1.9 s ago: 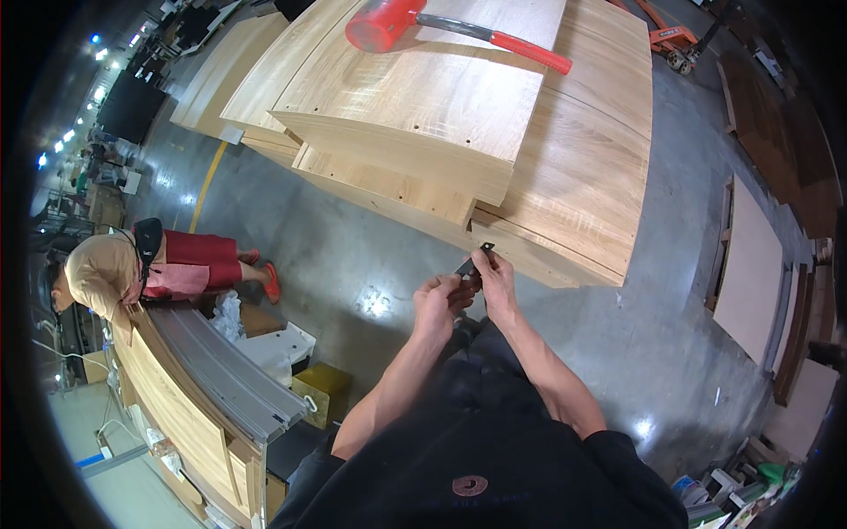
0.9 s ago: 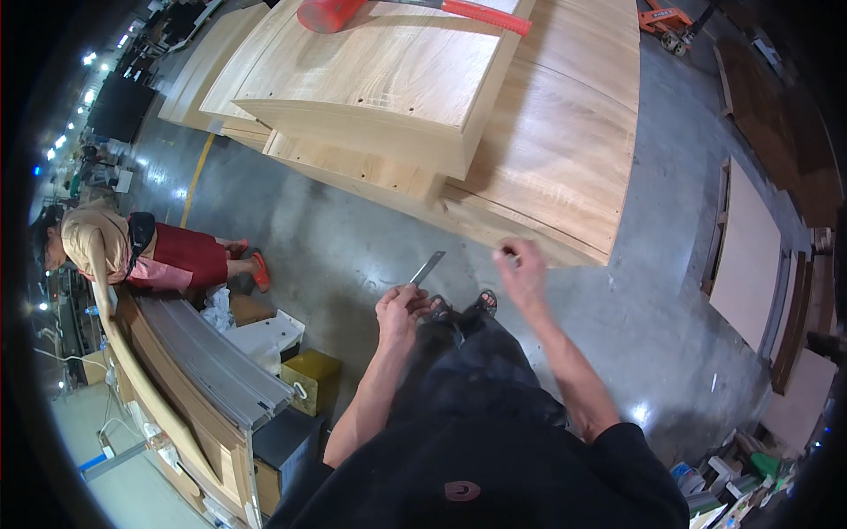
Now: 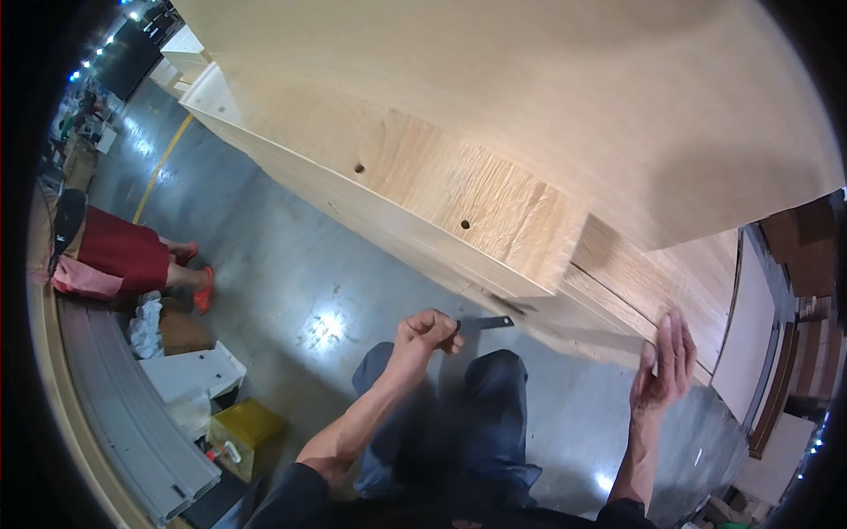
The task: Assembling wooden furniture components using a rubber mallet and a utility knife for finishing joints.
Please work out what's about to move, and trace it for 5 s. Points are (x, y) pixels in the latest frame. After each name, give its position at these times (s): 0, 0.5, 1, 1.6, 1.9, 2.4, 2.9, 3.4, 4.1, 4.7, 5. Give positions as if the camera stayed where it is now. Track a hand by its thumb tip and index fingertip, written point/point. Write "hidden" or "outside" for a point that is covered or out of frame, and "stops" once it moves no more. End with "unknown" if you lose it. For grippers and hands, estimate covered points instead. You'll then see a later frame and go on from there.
dark metal utility knife blade: (482, 323) (490, 315) (498, 319) (422, 301) (411, 292) (474, 326) (460, 347) (451, 350) (481, 350) (525, 339) (547, 320)
left hand: (452, 319)/(454, 331) (470, 308)/(471, 316) (465, 310)/(470, 316) (389, 317)/(398, 322) (383, 308)/(392, 315) (438, 334)/(445, 345) (419, 349)/(435, 349) (419, 347)/(429, 352) (438, 347)/(445, 359) (478, 357)/(476, 363) (498, 352)/(499, 357)
right hand: (647, 342)/(664, 318) (669, 339)/(682, 319) (669, 339)/(678, 325) (549, 342)/(560, 339) (585, 333)/(605, 330) (601, 329)/(613, 319) (602, 330)/(630, 313) (608, 311)/(633, 300) (526, 354)/(531, 356) (577, 306)/(577, 334) (605, 276)/(608, 309)

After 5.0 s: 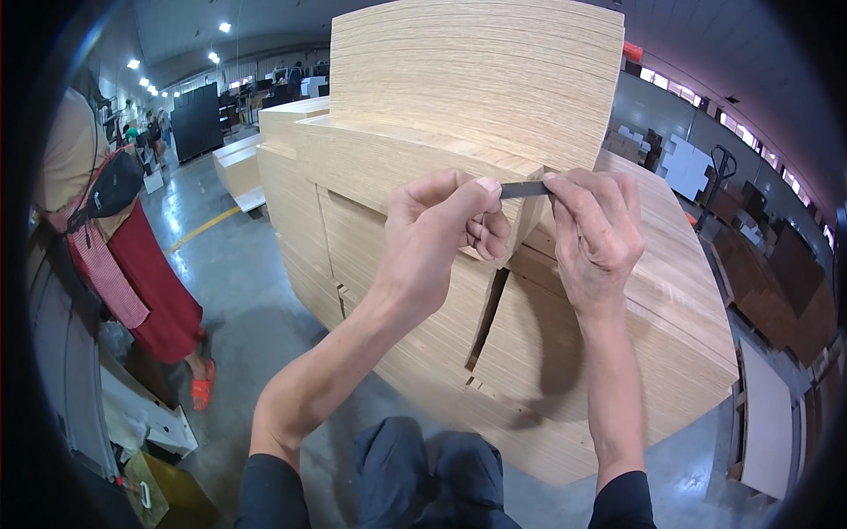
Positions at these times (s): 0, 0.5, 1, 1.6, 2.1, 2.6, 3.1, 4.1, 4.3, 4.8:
dark metal utility knife blade: (521, 189) (513, 186) (522, 180) (512, 214) (500, 254) (503, 210) (508, 179) (485, 276) (512, 191) (500, 224)
left hand: (492, 185)/(494, 209) (482, 178)/(486, 205) (492, 165)/(493, 190) (486, 190)/(481, 215) (476, 230)/(471, 252) (481, 190)/(471, 215) (486, 161)/(476, 190) (467, 251)/(452, 275) (489, 171)/(471, 202) (479, 203)/(469, 228)
right hand: (559, 195)/(557, 179) (554, 195)/(549, 177) (571, 204)/(560, 176) (555, 232)/(541, 208) (545, 268)/(530, 242) (553, 234)/(538, 208) (557, 207)/(542, 184) (520, 296)/(510, 278) (568, 212)/(552, 187) (549, 236)/(528, 220)

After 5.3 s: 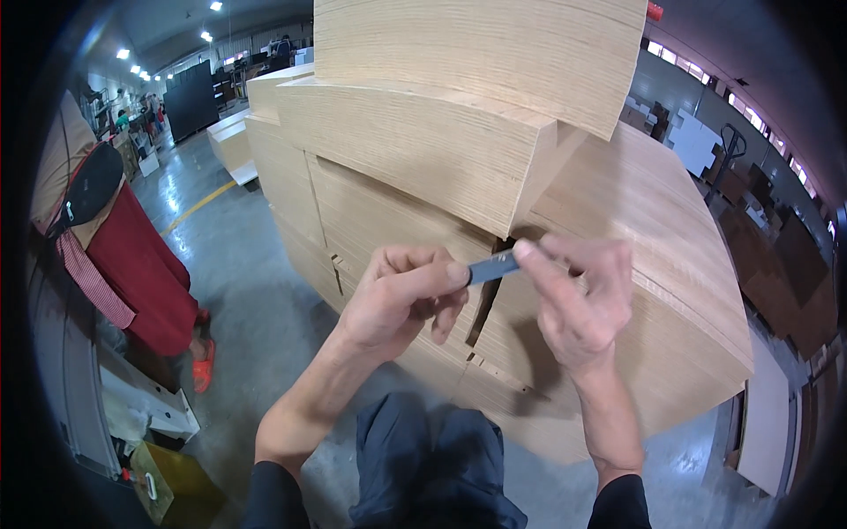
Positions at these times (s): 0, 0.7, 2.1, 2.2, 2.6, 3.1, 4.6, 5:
dark metal utility knife blade: (491, 268) (521, 165) (506, 200) (513, 190) (483, 254) (493, 234) (395, 291) (457, 255)
left hand: (458, 270)/(454, 298) (482, 171)/(478, 218) (469, 204)/(468, 245) (473, 192)/(471, 236) (450, 257)/(442, 293) (458, 240)/(446, 278) (365, 310)/(375, 335) (402, 262)/(402, 302)
right hand: (530, 266)/(522, 246) (570, 122)/(553, 158) (550, 166)/(534, 199) (558, 156)/(540, 188) (525, 223)/(509, 258) (538, 206)/(516, 238) (492, 205)/(543, 178) (541, 229)/(531, 217)

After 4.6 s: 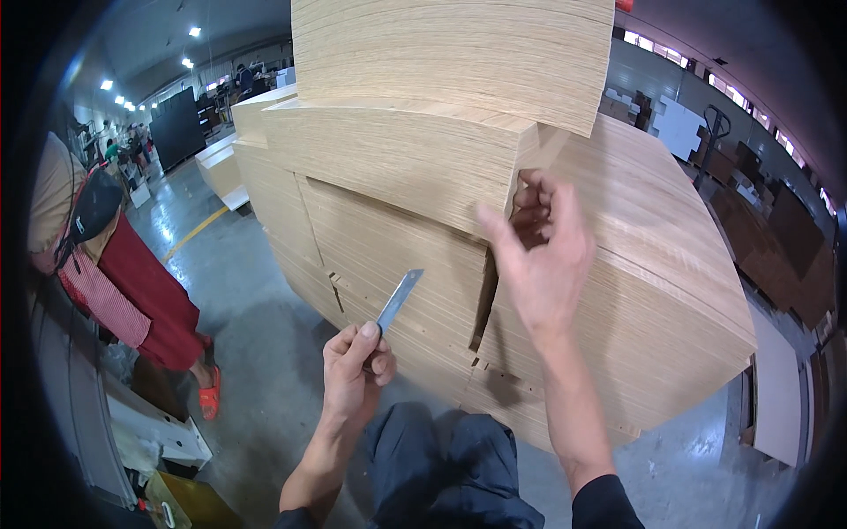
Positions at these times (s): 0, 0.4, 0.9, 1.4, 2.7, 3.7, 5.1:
dark metal utility knife blade: (396, 303) (453, 262) (503, 216) (508, 160) (511, 168) (525, 155) (515, 147)
left hand: (368, 324)/(379, 347) (399, 273)/(403, 312) (475, 239)/(492, 202) (470, 172)/(503, 150) (475, 173)/(501, 157) (475, 178)/(506, 159) (491, 169)/(501, 161)
right hand: (483, 211)/(530, 180) (532, 229)/(521, 219) (555, 184)/(532, 220) (554, 183)/(556, 150) (558, 195)/(543, 167) (557, 164)/(553, 141) (556, 172)/(551, 145)

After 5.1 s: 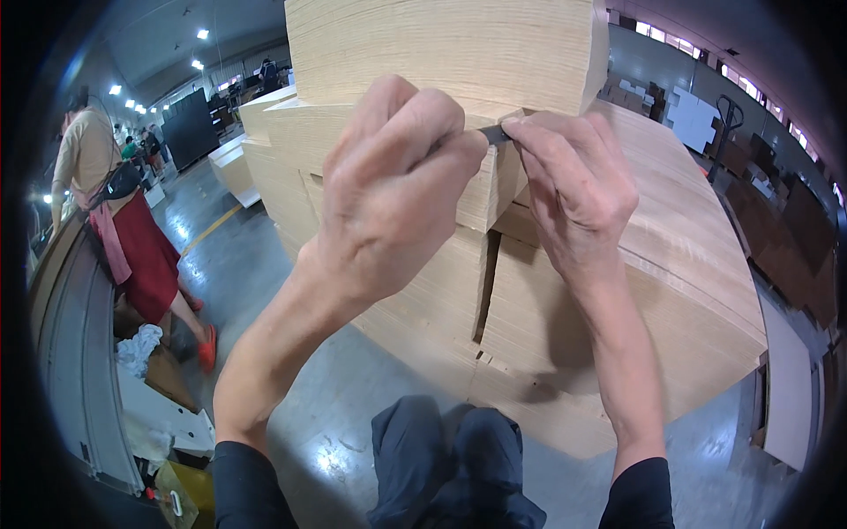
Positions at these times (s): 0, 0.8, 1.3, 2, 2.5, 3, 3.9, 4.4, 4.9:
dark metal utility knife blade: (490, 135) (468, 249) (481, 139) (483, 158) (481, 178) (475, 252) (418, 341) (423, 379) (416, 381)
left hand: (465, 158)/(469, 149) (440, 253)/(451, 245) (448, 147)/(460, 139) (438, 173)/(461, 162) (449, 186)/(457, 182) (444, 254)/(453, 249) (415, 358)/(413, 357) (423, 391)/(422, 389) (417, 395)/(416, 394)
right hand: (538, 159)/(527, 131) (512, 259)/(510, 236) (542, 173)/(532, 142) (540, 170)/(523, 149) (525, 195)/(519, 175) (515, 262)/(512, 241) (506, 184)/(527, 111) (505, 139)/(527, 85) (515, 184)/(535, 154)

